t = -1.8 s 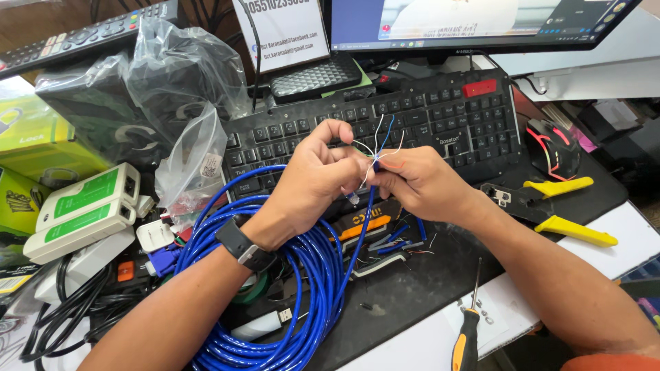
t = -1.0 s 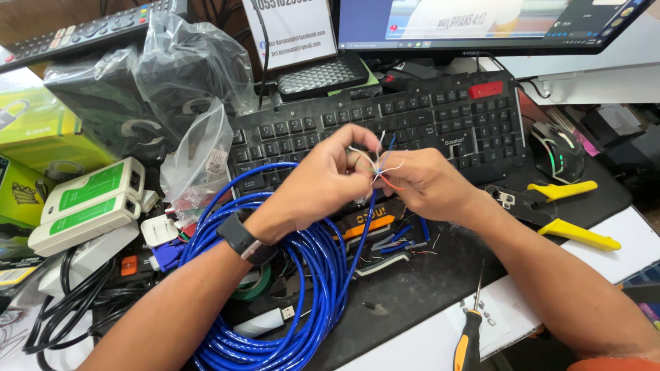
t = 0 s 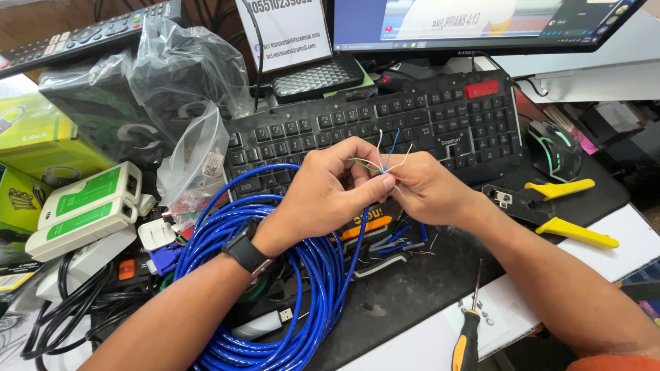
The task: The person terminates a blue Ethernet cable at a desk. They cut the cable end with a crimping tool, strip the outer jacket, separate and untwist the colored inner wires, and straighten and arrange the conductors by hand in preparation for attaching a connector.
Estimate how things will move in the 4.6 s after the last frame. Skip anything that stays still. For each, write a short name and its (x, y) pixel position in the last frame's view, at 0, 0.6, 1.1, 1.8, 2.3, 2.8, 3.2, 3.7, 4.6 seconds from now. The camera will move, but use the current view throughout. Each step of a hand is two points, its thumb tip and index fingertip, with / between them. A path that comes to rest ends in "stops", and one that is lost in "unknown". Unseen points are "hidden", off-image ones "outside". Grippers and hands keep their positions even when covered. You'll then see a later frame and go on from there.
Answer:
coiled blue Ethernet cable: (317, 256) (312, 250) (329, 237) (348, 234) (366, 227) (352, 219) (345, 221) (346, 229) (355, 234)
left hand: (387, 182)/(378, 174) (354, 155)/(345, 150) (292, 242)/(335, 213) (308, 230)/(318, 213) (316, 229)/(312, 206) (294, 217)/(299, 183) (305, 228)/(313, 174) (390, 125)/(400, 117) (396, 150)/(403, 144)
right hand: (383, 183)/(371, 180) (375, 177)/(370, 178) (396, 139)/(384, 133) (417, 117)/(418, 111) (411, 120)/(416, 107) (397, 129)/(391, 123) (384, 131)/(377, 130) (389, 123)/(382, 133) (388, 147)/(384, 155)

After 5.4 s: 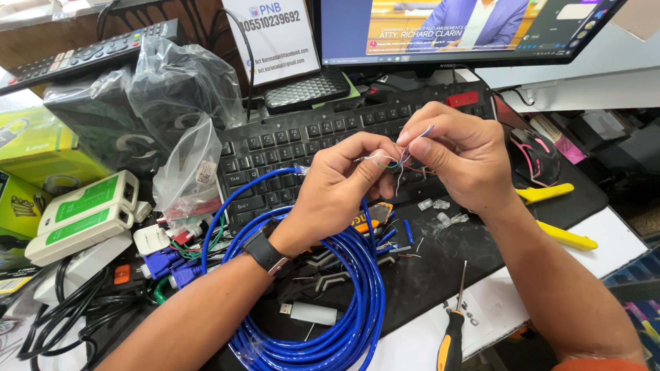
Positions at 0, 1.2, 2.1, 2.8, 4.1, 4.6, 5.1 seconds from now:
left hand: (385, 156)/(400, 156) (390, 151)/(365, 179) (360, 151)/(348, 155) (384, 194)/(381, 198) (367, 161)/(357, 166) (379, 181)/(372, 178) (368, 176)/(368, 180)
right hand: (415, 145)/(406, 143) (397, 157)/(394, 156) (401, 139)/(398, 142) (401, 150)/(399, 152) (398, 152)/(388, 157) (385, 162)/(391, 165) (392, 158)/(400, 150)

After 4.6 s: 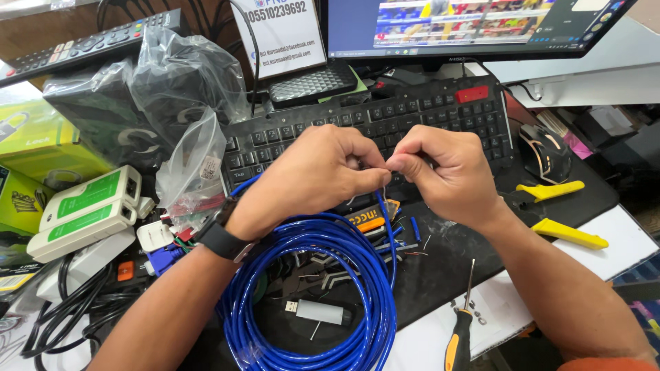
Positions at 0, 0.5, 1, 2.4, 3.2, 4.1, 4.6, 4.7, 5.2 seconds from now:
left hand: (386, 179)/(379, 176) (375, 174)/(374, 178) (371, 161)/(375, 173) (384, 158)/(385, 156) (377, 160)/(374, 168) (370, 155)/(370, 164) (367, 157)/(368, 165) (366, 157)/(368, 165) (370, 162)/(370, 168)
right hand: (392, 159)/(398, 162) (399, 155)/(407, 147) (367, 186)/(368, 184) (398, 149)/(397, 147) (394, 148)/(399, 146) (396, 146)/(412, 127) (369, 194)/(370, 189) (377, 199)/(373, 188) (364, 192)/(358, 183)

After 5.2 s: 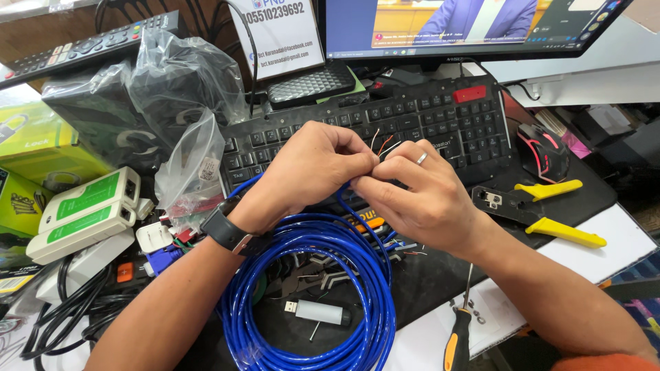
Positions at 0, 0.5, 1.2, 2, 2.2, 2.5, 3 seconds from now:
left hand: (369, 163)/(369, 168) (383, 143)/(382, 151) (385, 145)/(386, 149) (383, 160)/(384, 168) (380, 146)/(385, 153) (377, 148)/(382, 153) (372, 144)/(378, 149)
right hand: (363, 192)/(357, 183) (397, 143)/(393, 147) (400, 136)/(401, 133) (402, 144)/(403, 141) (393, 154)/(421, 133) (365, 182)/(403, 157) (378, 172)/(389, 156)

